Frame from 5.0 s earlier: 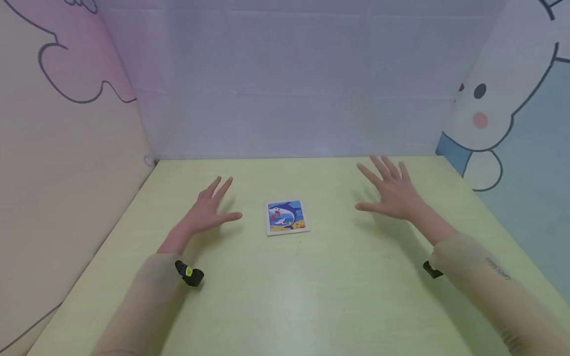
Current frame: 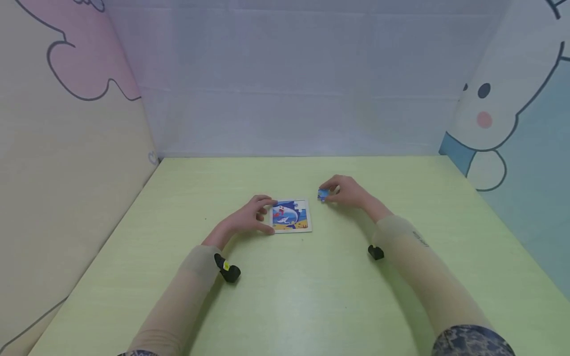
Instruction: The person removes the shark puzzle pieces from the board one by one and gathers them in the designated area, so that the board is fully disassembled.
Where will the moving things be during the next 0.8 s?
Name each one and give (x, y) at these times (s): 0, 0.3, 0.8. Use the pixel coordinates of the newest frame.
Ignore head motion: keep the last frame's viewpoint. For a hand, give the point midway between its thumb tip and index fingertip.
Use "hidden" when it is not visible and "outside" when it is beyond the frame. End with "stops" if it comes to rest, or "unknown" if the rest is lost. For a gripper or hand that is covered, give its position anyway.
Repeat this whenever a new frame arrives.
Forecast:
light blue corner puzzle piece: (323, 195) (346, 192) (367, 194)
right hand: (321, 194) (344, 192) (366, 193)

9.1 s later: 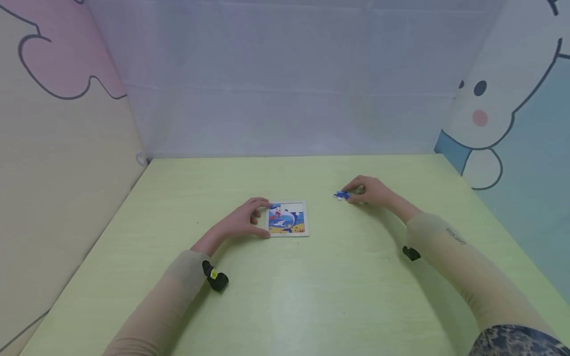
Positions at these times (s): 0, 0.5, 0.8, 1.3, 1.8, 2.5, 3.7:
right hand: (345, 195) (345, 195) (345, 195) (340, 195) (307, 191) (279, 211) (276, 209)

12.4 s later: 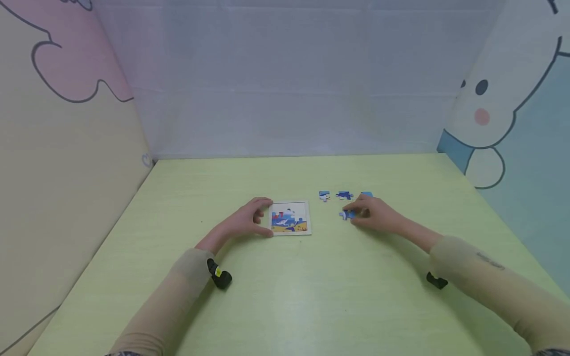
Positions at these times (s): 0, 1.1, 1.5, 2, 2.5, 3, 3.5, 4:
blue edge puzzle piece with dark stripe: (348, 215) (370, 214) stops
right hand: (347, 216) (368, 214) (368, 214) (369, 214) (369, 214) (369, 214) (369, 215) (357, 211)

